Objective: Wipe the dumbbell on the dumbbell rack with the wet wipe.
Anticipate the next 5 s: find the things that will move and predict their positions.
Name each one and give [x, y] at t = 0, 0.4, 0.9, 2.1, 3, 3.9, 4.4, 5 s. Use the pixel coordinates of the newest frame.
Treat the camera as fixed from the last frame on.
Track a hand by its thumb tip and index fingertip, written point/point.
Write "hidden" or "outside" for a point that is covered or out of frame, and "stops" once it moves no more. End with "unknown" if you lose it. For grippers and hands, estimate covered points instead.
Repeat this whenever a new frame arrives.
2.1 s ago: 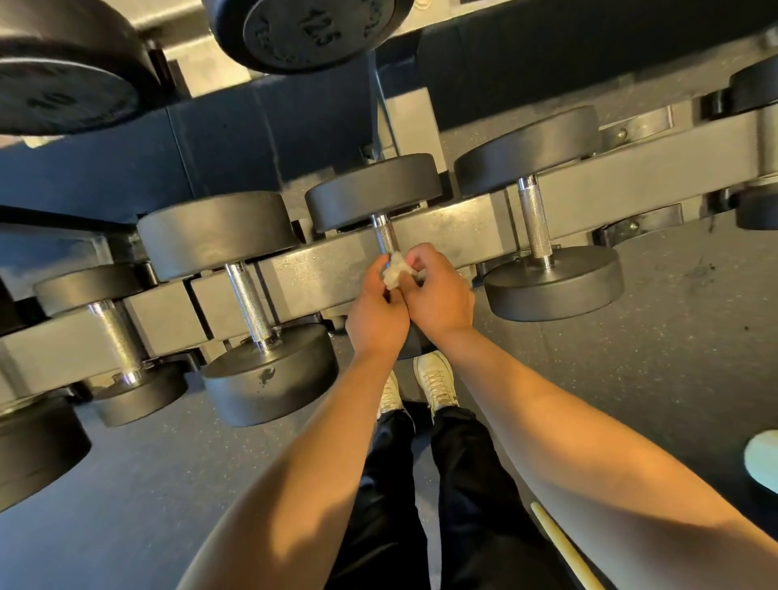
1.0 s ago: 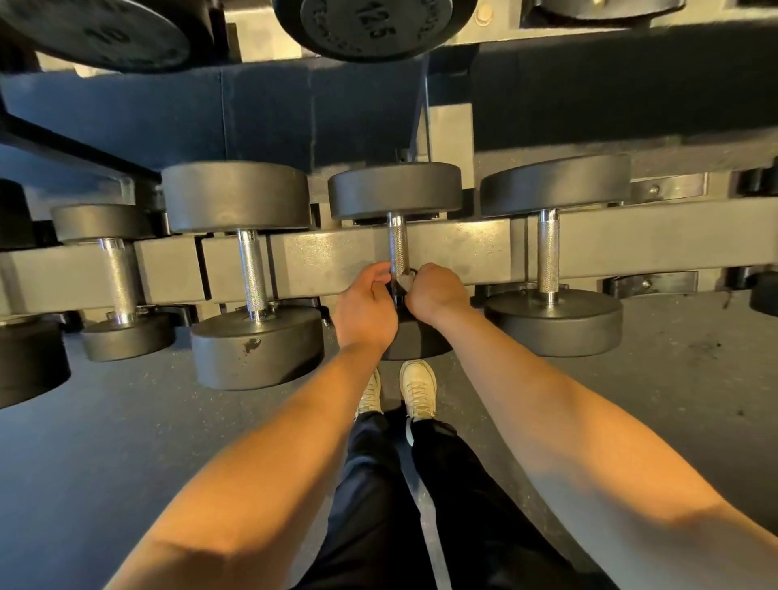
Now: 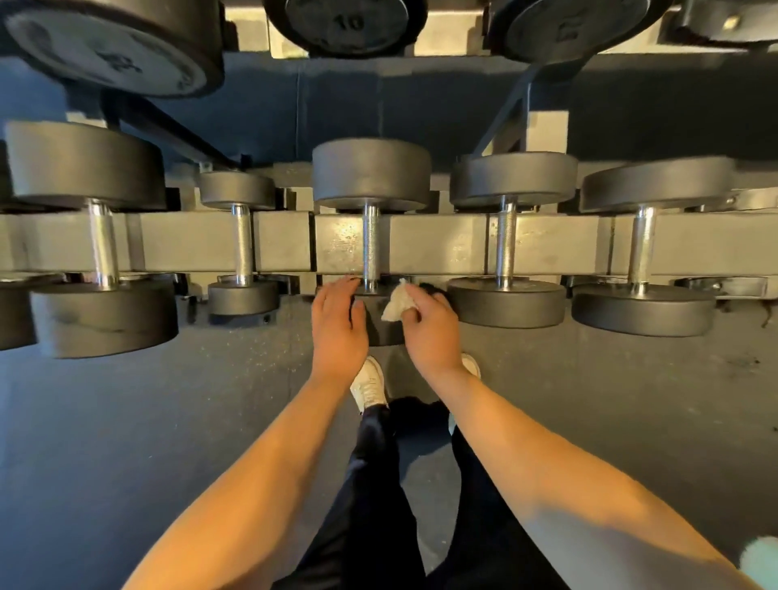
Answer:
white wet wipe: [397, 302] [350, 303] [374, 305] [354, 310] [408, 330] [320, 282] hidden hidden
left hand: [354, 305]/[357, 284] [339, 304]/[353, 288] [346, 310]/[350, 282] [362, 339]/[355, 300] [409, 353]/[437, 315] [314, 288]/[331, 279] [362, 219]/[376, 226] [356, 254]/[365, 274]
right hand: [412, 310]/[406, 282] [355, 324]/[342, 297] [387, 312]/[387, 289] [405, 312]/[404, 292] [439, 312]/[423, 308] [376, 277]/[366, 278] [388, 255]/[388, 246] [393, 257]/[390, 244]

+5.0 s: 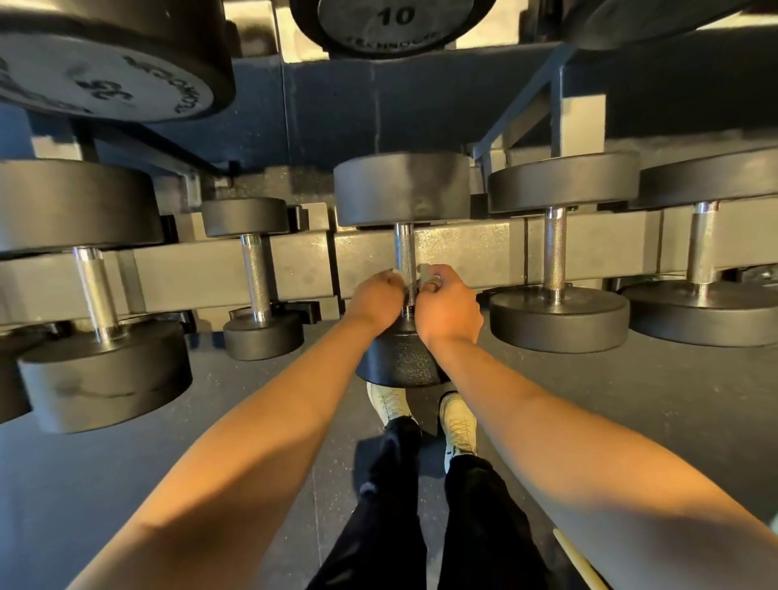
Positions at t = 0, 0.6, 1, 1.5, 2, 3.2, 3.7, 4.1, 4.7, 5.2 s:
white wet wipe: hidden hidden [400, 279] [400, 278] [405, 266] [406, 238] [407, 235] [407, 267] [407, 260] [411, 291]
left hand: [390, 279]/[402, 301] [407, 296]/[404, 304] [405, 288]/[399, 275] [411, 278]/[403, 268] [404, 279]/[386, 247] [387, 275]/[392, 253] [382, 281]/[387, 254] [382, 282]/[384, 250] [379, 283]/[388, 255] [371, 283]/[380, 256]
right hand: [436, 282]/[428, 266] [433, 286]/[427, 267] [436, 285]/[424, 273] [424, 270]/[424, 279] [429, 278]/[421, 270] [401, 240]/[405, 252] [397, 228]/[407, 235] [400, 279]/[407, 284] [397, 275]/[409, 282] [423, 300]/[431, 293]

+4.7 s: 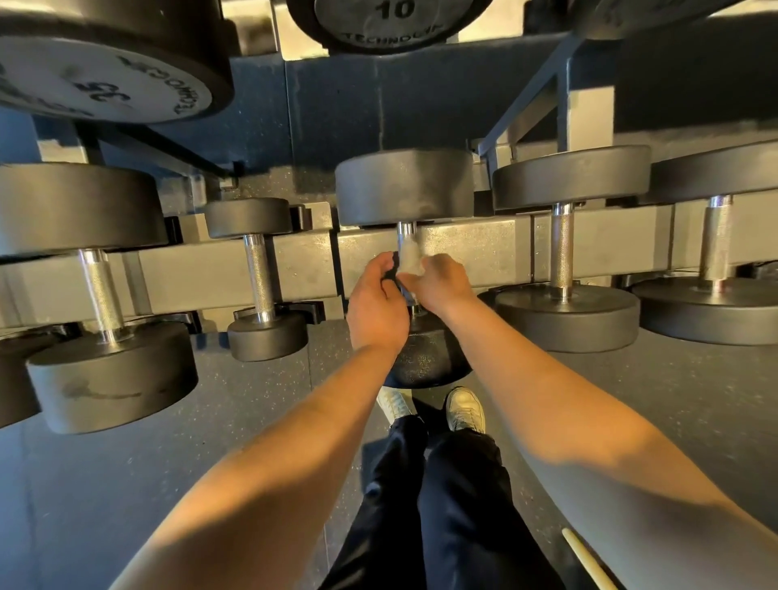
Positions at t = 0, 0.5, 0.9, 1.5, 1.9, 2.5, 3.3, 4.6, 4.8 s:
white wet wipe: [410, 259] [414, 290] [417, 269] [413, 274] [414, 294] hidden hidden [412, 290] [428, 273]
left hand: [381, 283]/[391, 255] [374, 283]/[383, 256] [372, 280]/[384, 260] [377, 279]/[387, 256] [384, 277]/[396, 264] [381, 238]/[394, 244] [394, 301]/[405, 293] [404, 293]/[414, 297] [412, 286]/[433, 289]
right hand: [400, 274]/[412, 282] [426, 299]/[434, 292] [428, 287]/[419, 283] [425, 284]/[420, 272] [426, 307]/[425, 314] [429, 292]/[417, 262] [434, 295]/[415, 277] [434, 299]/[419, 281] [436, 295]/[415, 275]

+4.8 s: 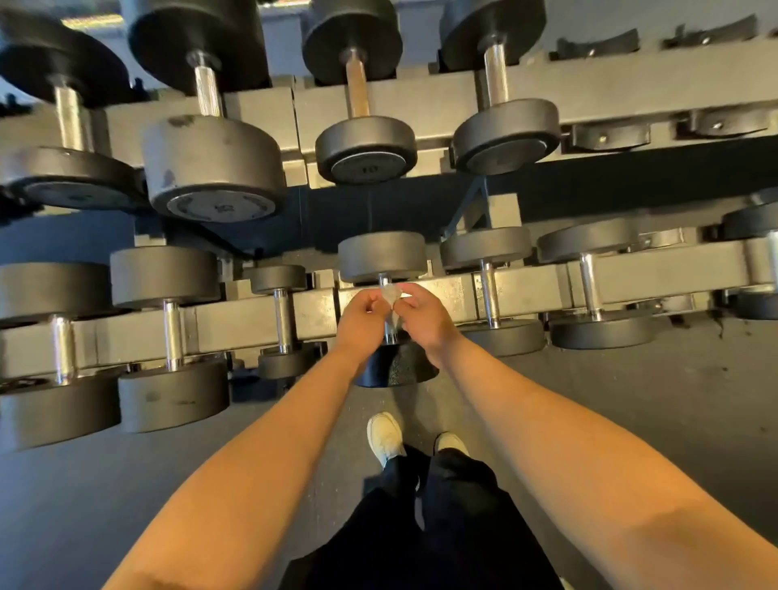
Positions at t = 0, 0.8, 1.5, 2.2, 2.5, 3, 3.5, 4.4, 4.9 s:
white wet wipe: [390, 294] [393, 165] [349, 72] [350, 96] [349, 67] [347, 110] [358, 85] [351, 110] [358, 127]
left hand: [382, 302]/[394, 304] [389, 172]/[383, 167] [348, 79]/[348, 80] [344, 88]/[342, 94] [348, 74]/[347, 64] [344, 111]/[349, 122] [350, 88]/[341, 90] [341, 112]/[351, 114] [355, 135]/[356, 143]
right hand: [396, 306]/[383, 296] [394, 166]/[389, 152] [381, 90]/[368, 72] [379, 88]/[374, 79] [379, 83]/[375, 77] [378, 92]/[371, 81] [381, 92]/[373, 83] [381, 98]/[383, 77] [384, 98]/[378, 86]

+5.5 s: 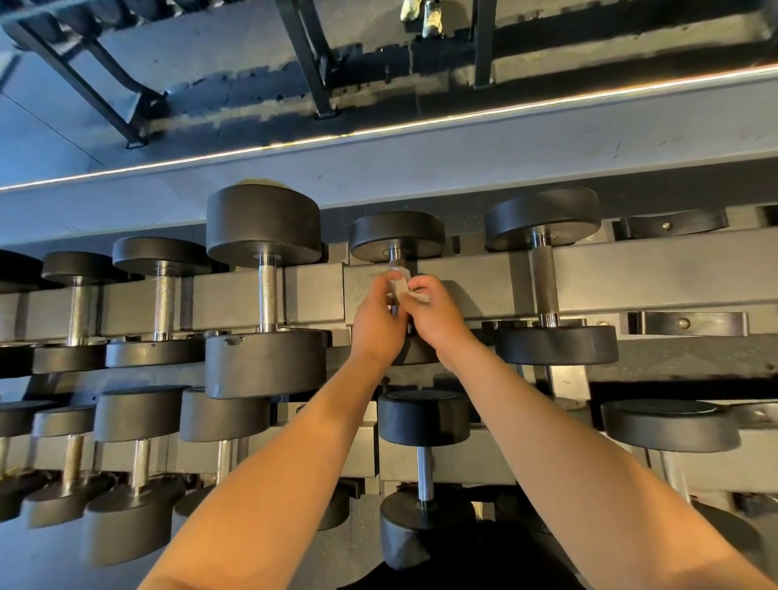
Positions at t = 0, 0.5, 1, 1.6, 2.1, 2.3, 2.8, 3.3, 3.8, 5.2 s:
white wet wipe: [401, 283] [411, 257] [408, 257] [406, 255] [404, 269] [408, 253] [412, 298] [398, 325] [389, 306] hidden
left hand: [405, 301]/[400, 276] [392, 295]/[390, 268] [386, 295]/[392, 270] [386, 295]/[391, 274] [385, 296]/[389, 276] [385, 296]/[388, 277] [381, 301]/[390, 276] [363, 319]/[366, 299] [383, 310]/[385, 296] [394, 320]/[399, 329]
right hand: [401, 289]/[405, 285] [399, 257]/[397, 262] [393, 259]/[399, 261] [401, 258]/[393, 271] [415, 278]/[402, 268] [407, 253]/[396, 270] [409, 298]/[408, 303] [392, 329]/[406, 323] [375, 309]/[381, 326] [408, 303]/[399, 303]

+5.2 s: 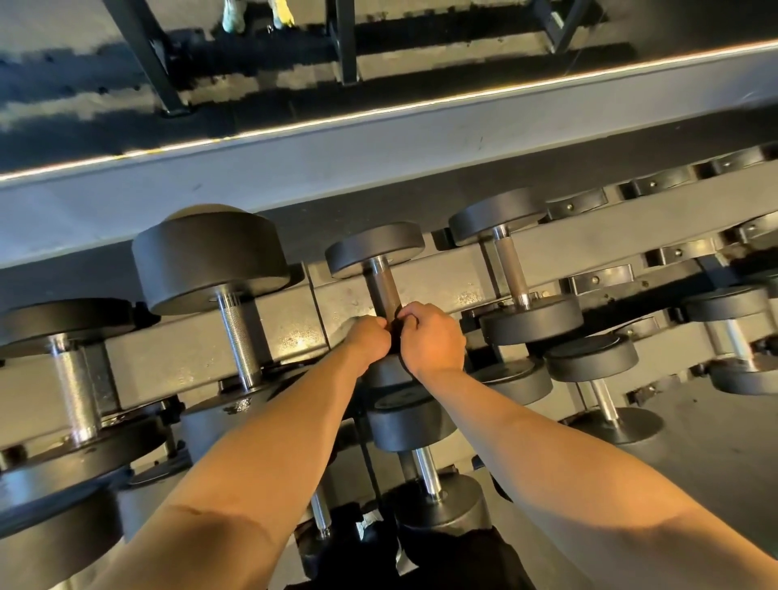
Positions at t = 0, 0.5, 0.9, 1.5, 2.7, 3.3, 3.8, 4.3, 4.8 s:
white wet wipe: hidden [375, 339] [354, 359] [275, 387] hidden [225, 414] [185, 419] [246, 422] [186, 438]
left hand: [390, 333]/[397, 340] [361, 358]/[378, 349] [353, 384]/[363, 372] [218, 437]/[213, 404] [259, 438]/[262, 391] [203, 452]/[186, 404] [190, 457]/[174, 413] [255, 475]/[237, 428] [210, 461]/[188, 427]
right hand: [414, 313]/[401, 314] [398, 327]/[387, 328] [356, 364]/[343, 350] [272, 395]/[272, 370] [272, 411]/[262, 392] [250, 440]/[216, 411] [288, 429]/[272, 388] [296, 423]/[274, 390] [306, 405]/[281, 381]

